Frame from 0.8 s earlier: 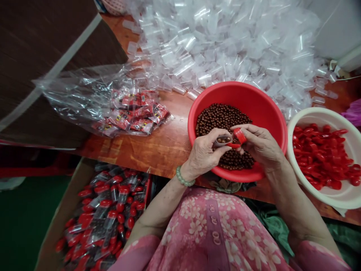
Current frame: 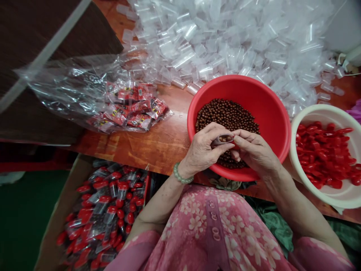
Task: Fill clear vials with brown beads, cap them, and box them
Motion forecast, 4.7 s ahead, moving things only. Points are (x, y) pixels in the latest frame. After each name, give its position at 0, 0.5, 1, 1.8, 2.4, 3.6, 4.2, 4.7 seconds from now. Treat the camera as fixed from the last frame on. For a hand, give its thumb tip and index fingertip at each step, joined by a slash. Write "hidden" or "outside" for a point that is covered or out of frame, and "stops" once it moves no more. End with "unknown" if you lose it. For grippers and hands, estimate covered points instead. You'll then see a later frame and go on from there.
clear plastic vial: (223, 140) (223, 138) (218, 138) (218, 136) (219, 136) (214, 133) (215, 136) (218, 138)
red vial cap: (238, 139) (246, 132) (223, 128) (223, 126) (222, 128) (217, 125) (218, 124) (219, 127)
left hand: (233, 145)/(235, 138) (233, 143)/(233, 137) (233, 145)/(234, 137) (233, 143)/(229, 140) (231, 144)/(232, 137) (233, 135)/(223, 142) (220, 106)/(229, 125) (219, 117)/(223, 128)
right hand: (234, 137)/(228, 140) (244, 131)/(248, 126) (221, 132)/(228, 130) (222, 131)/(227, 127) (221, 132)/(226, 127) (209, 144)/(213, 119) (207, 145)/(215, 114) (209, 146)/(217, 119)

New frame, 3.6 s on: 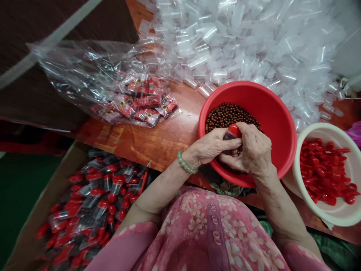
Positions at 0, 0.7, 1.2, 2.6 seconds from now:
left hand: (254, 144)/(237, 149) (239, 112)/(243, 132) (233, 123)/(237, 134) (198, 98)/(201, 91)
right hand: (221, 148)/(230, 125) (218, 149)/(233, 119) (219, 151)/(232, 124) (211, 176)/(212, 165)

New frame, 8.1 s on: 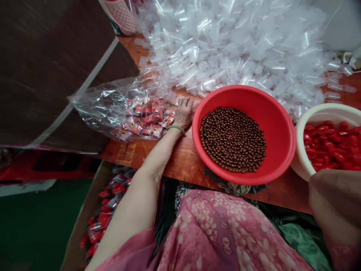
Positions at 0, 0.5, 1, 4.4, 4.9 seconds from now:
clear plastic vial: hidden hidden (183, 101) (225, 133) (217, 128)
left hand: (195, 106)/(195, 104) (192, 105)/(191, 101) (200, 101)/(195, 93) unknown

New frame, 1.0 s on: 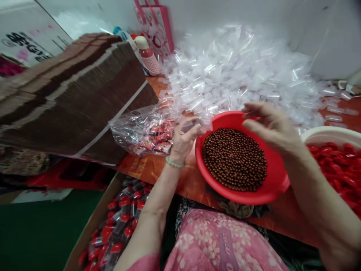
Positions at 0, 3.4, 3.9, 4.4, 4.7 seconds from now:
clear plastic vial: (188, 126) (227, 152) (218, 147) (222, 141) (223, 140)
right hand: (240, 125)/(238, 108) (234, 152)/(234, 150) (216, 155)/(216, 145) (225, 148)/(220, 134) (228, 143)/(222, 130)

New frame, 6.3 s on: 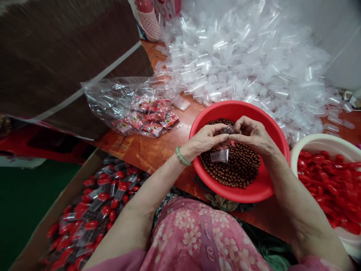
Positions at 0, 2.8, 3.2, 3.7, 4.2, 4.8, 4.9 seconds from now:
red vial cap: hidden hidden (279, 133) (243, 130) hidden hidden hidden
red vial cap: hidden hidden (282, 150) (251, 144) (251, 140) (260, 143) (255, 142)
left hand: (235, 138)/(232, 134) (234, 147)/(233, 141) (234, 147)/(235, 141) (234, 144)/(232, 140) (233, 144)/(230, 143) stops
right hand: (228, 138)/(237, 133) (329, 162)/(327, 156) (277, 130)/(275, 125) (242, 128)/(239, 125) (231, 143)/(232, 139) (238, 146)/(240, 140) (235, 146)/(235, 139)

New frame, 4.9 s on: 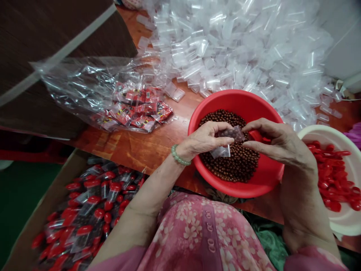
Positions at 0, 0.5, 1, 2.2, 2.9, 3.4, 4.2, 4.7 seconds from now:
clear plastic vial: (235, 135) (230, 129) (227, 128) (227, 128) (226, 132) (225, 134) (224, 133) (232, 133)
red vial cap: hidden (254, 120) (235, 119) (232, 121) (233, 123) (229, 121) (226, 121) (232, 123)
red vial cap: (266, 139) (261, 133) (255, 126) hidden (249, 118) hidden hidden hidden
left hand: (240, 144)/(237, 140) (243, 140)/(238, 135) (235, 134)/(231, 133) (229, 135)/(225, 135) (236, 124)/(237, 127) (231, 129)/(230, 131) (230, 129)/(233, 120) (234, 131)/(238, 120)
right hand: (243, 144)/(242, 136) (255, 120)/(244, 110) (233, 123)/(234, 117) (232, 130)/(227, 123) (243, 124)/(250, 113) (217, 144)/(227, 113) (217, 138)/(222, 114) (218, 144)/(224, 115)

